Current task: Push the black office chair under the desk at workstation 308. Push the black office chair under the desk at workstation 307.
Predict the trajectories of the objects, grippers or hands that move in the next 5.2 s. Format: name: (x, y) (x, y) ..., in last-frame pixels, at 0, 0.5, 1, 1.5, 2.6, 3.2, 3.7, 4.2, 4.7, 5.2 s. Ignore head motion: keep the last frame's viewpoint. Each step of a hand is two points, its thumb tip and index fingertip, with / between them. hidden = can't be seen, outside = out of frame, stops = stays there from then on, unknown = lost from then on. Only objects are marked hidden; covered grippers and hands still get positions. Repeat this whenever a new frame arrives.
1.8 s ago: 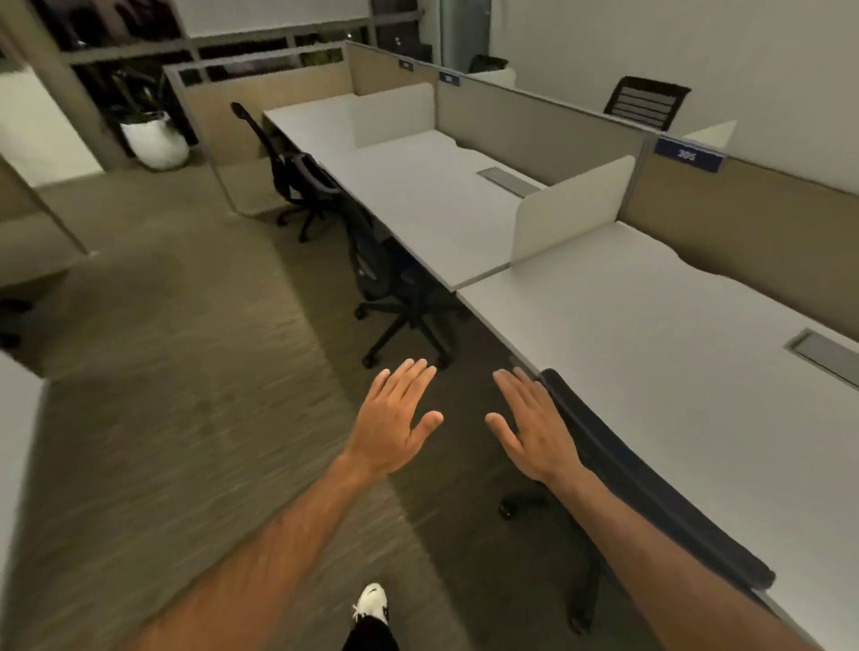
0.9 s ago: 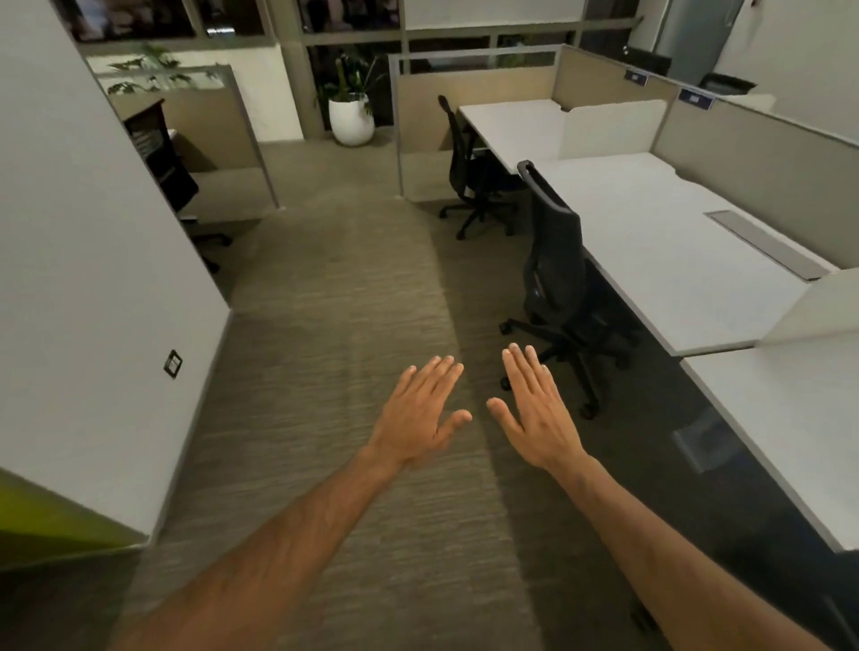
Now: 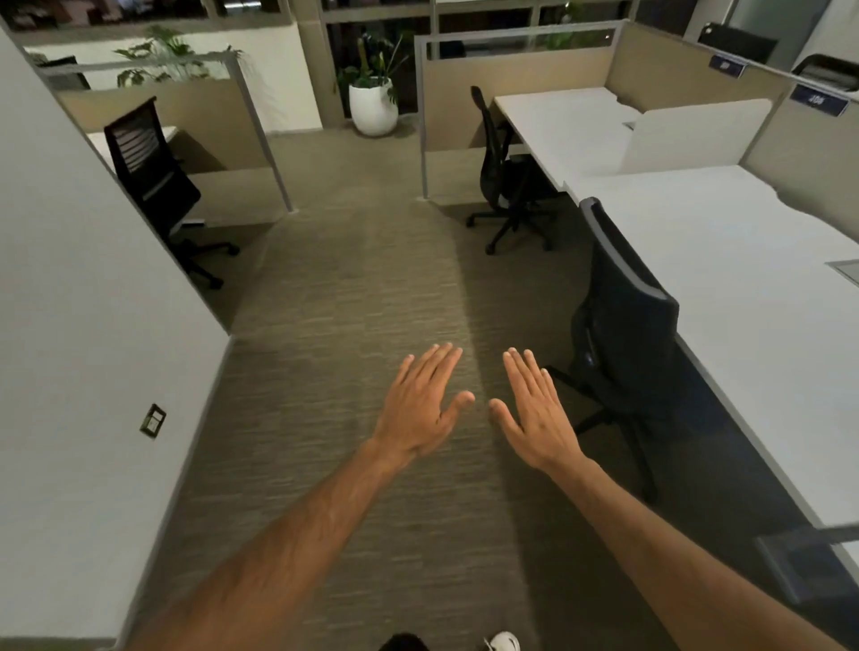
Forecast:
black office chair with grey-trimmed backrest: (628, 325) (628, 325) (628, 325) (628, 325) (602, 312) (599, 288) (609, 267) (618, 248) (613, 208) (606, 199)
left hand: (472, 388)/(457, 345) (496, 280)/(495, 259) (548, 235)/(557, 225) (590, 227)/(603, 216) (590, 209)/(598, 218) (590, 204)/(597, 212) (606, 203)/(612, 205) (614, 202)/(621, 203) (601, 188)/(615, 177) (497, 172)/(494, 168)
right hand: (493, 396)/(509, 352) (504, 292)/(529, 264) (556, 252)/(588, 234) (592, 240)/(627, 229) (614, 246)/(632, 271) (616, 239)/(634, 261) (636, 236)/(651, 254) (649, 237)/(662, 255) (632, 208)/(648, 219) (542, 168)/(551, 164)

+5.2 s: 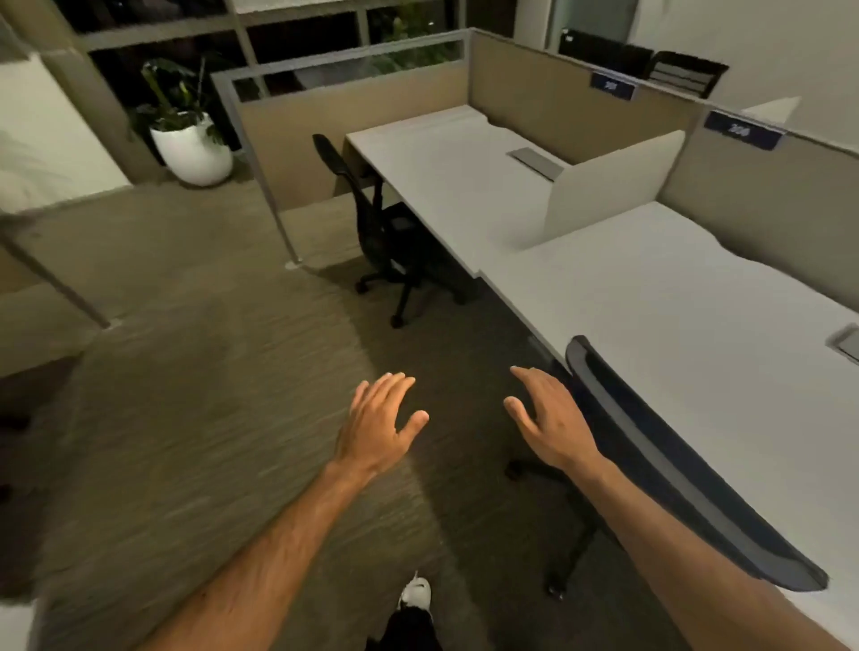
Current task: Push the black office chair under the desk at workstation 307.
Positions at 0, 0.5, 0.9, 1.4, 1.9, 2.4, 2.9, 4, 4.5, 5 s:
black mesh office chair: (387, 235) (387, 235) (387, 235) (387, 235) (387, 235) (387, 235) (387, 235) (391, 248) (383, 254) (367, 263)
left hand: (415, 411)/(403, 380) (232, 416)/(205, 383) (175, 355)/(158, 332) (186, 258)/(174, 248) (194, 193)/(187, 188) (220, 143)/(225, 141) (278, 118)/(285, 113) (320, 146)/(332, 148) (307, 147)/(320, 155) (294, 153)/(311, 160)
right hand: (500, 396)/(506, 367) (277, 386)/(295, 342) (222, 337)/(239, 301) (214, 247)/(226, 225) (214, 184)/(226, 171) (240, 146)/(257, 136) (297, 126)/(314, 120) (324, 151)/(342, 164) (316, 163)/(329, 174) (303, 170)/(311, 186)

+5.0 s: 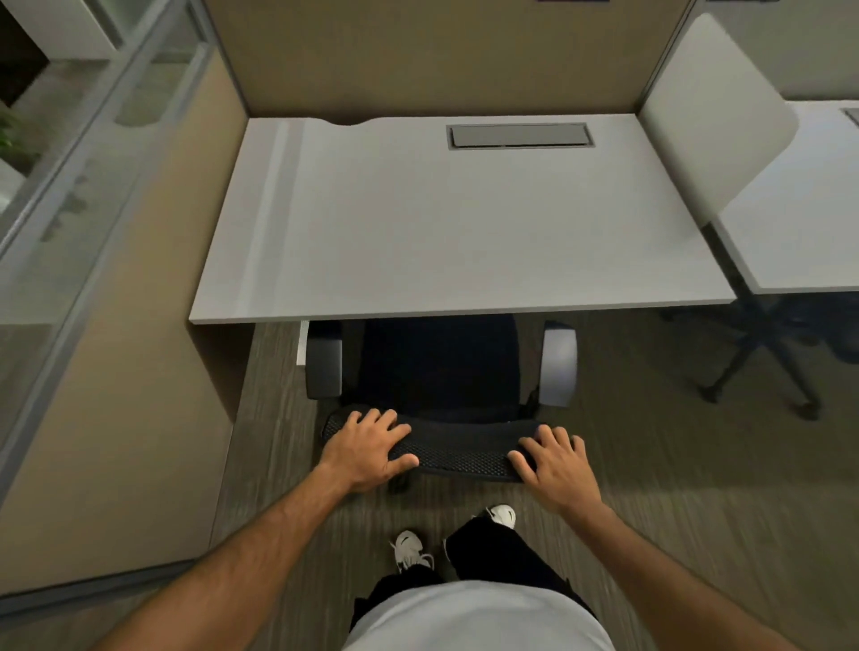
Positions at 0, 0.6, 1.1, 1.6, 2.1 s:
black mesh office chair: (440, 423) (462, 408) (474, 382) (478, 371) (487, 362)
left hand: (418, 451)/(405, 421) (467, 414)/(445, 393) (498, 357)/(475, 345) (502, 318)/(483, 312) (504, 314)/(487, 304)
right hand: (516, 449)/(524, 448) (556, 396)/(555, 393) (581, 338)/(575, 338) (581, 303)/(577, 308) (583, 294)/(578, 303)

